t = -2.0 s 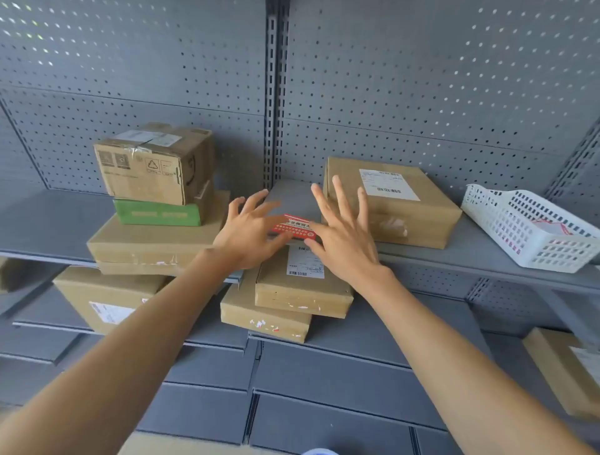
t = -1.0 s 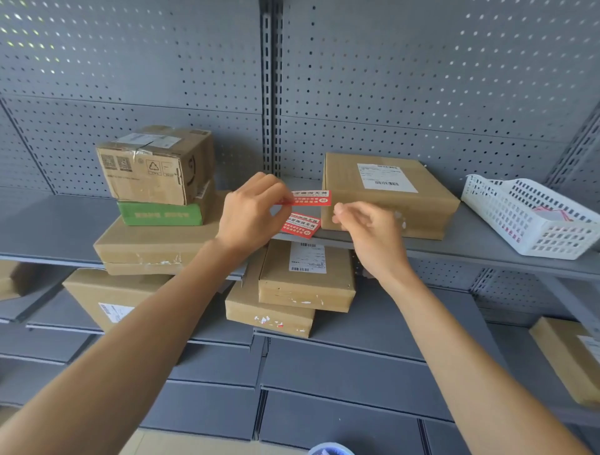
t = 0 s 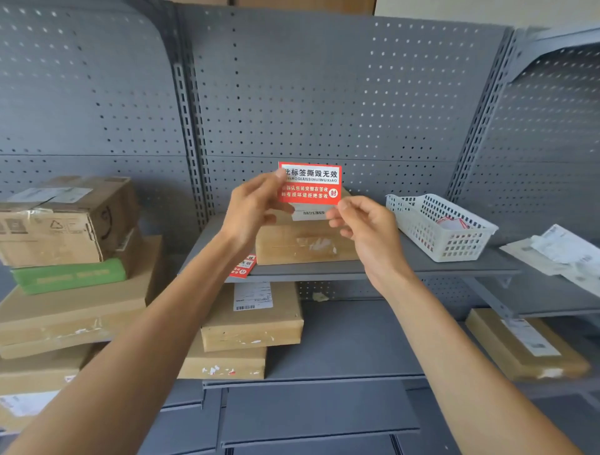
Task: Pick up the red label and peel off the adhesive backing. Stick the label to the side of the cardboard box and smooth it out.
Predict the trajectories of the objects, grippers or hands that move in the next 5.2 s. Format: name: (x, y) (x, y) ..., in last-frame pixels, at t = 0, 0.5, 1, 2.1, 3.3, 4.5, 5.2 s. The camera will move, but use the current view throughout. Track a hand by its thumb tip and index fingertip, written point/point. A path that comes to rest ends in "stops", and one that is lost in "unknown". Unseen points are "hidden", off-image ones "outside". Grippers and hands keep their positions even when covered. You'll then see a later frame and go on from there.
red and white seal label: (310, 184) (311, 178) (311, 173) (337, 178) (320, 167) (332, 175) (359, 183)
white red-edged backing paper: hidden hidden hidden hidden (337, 171) (452, 162) (454, 224)
left hand: (285, 176)/(294, 183) (297, 184)/(298, 176) (292, 172)/(281, 158) (336, 177)/(341, 183) (300, 170)/(307, 176) (320, 159)/(324, 165) (346, 166)/(351, 172)
right hand: (343, 204)/(333, 209) (341, 199)/(331, 199) (340, 193)/(331, 196) (348, 177)/(340, 184) (351, 186)/(350, 187) (477, 178)/(471, 175) (493, 216)/(483, 221)

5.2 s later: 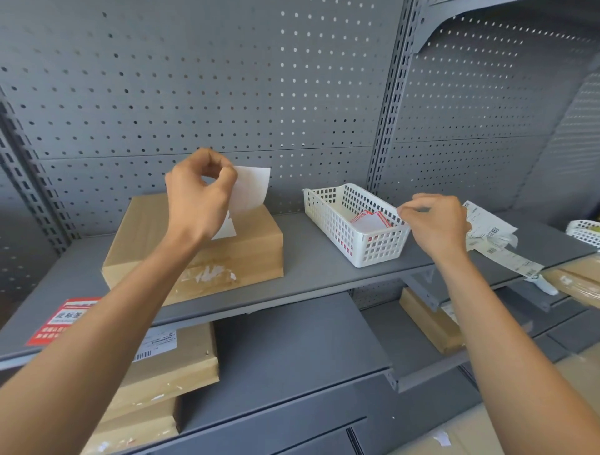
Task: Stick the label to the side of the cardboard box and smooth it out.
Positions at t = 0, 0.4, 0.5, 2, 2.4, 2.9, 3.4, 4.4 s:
red and white seal label: (246, 190) (236, 192) (227, 192) (171, 224) (207, 275) (203, 281) (204, 277) (196, 276)
left hand: (225, 168)/(232, 175) (211, 175)/(220, 183) (203, 176)/(209, 183) (121, 224)/(124, 233) (171, 279)/(174, 283) (167, 284)/(168, 286) (168, 277)/(172, 285) (164, 275)/(150, 284)
right hand: (409, 211)/(400, 217) (323, 188)/(314, 194) (285, 183)/(281, 195) (212, 211)/(207, 228) (234, 259)/(242, 267) (233, 269)/(243, 277) (232, 264)/(243, 276) (222, 265)/(242, 276)

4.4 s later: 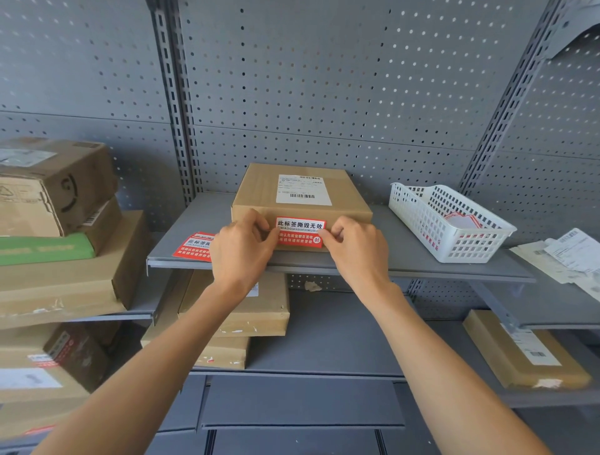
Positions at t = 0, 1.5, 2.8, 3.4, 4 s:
red and white seal label: (300, 233) (326, 183) (323, 174) (323, 170) (322, 169)
flat cardboard box with shipping label: (302, 204) (324, 182) (323, 176) stops
left hand: (277, 226)/(266, 230) (314, 156)/(294, 137) (308, 162)/(297, 132) (319, 170)/(297, 134) (304, 162)/(298, 138)
right hand: (321, 229)/(336, 242) (337, 156)/(368, 152) (348, 160)/(364, 137) (328, 167)/(363, 132) (340, 163)/(363, 129)

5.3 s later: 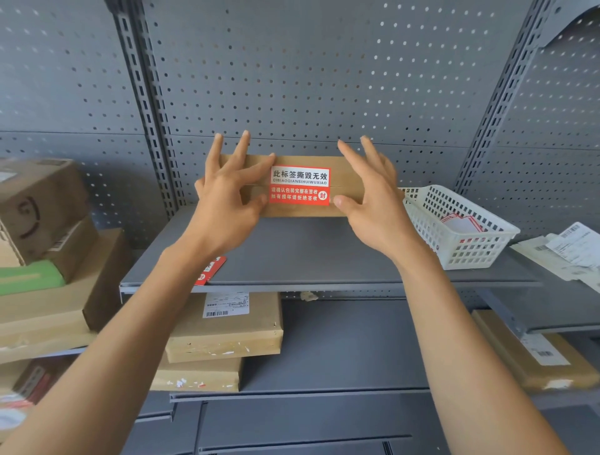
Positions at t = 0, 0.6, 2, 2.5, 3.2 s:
red and white seal label: (299, 186) (299, 198) (301, 196) (296, 201) (300, 213)
flat cardboard box with shipping label: (300, 186) (302, 196) (301, 195) (297, 198) (300, 207)
left hand: (264, 194)/(272, 152) (283, 179)/(284, 162) (268, 180)/(270, 153) (269, 216)/(266, 162) (259, 226)/(263, 170)
right hand: (333, 195)/(343, 142) (308, 185)/(327, 161) (329, 179)/(336, 157) (321, 212)/(328, 161) (340, 226)/(338, 177)

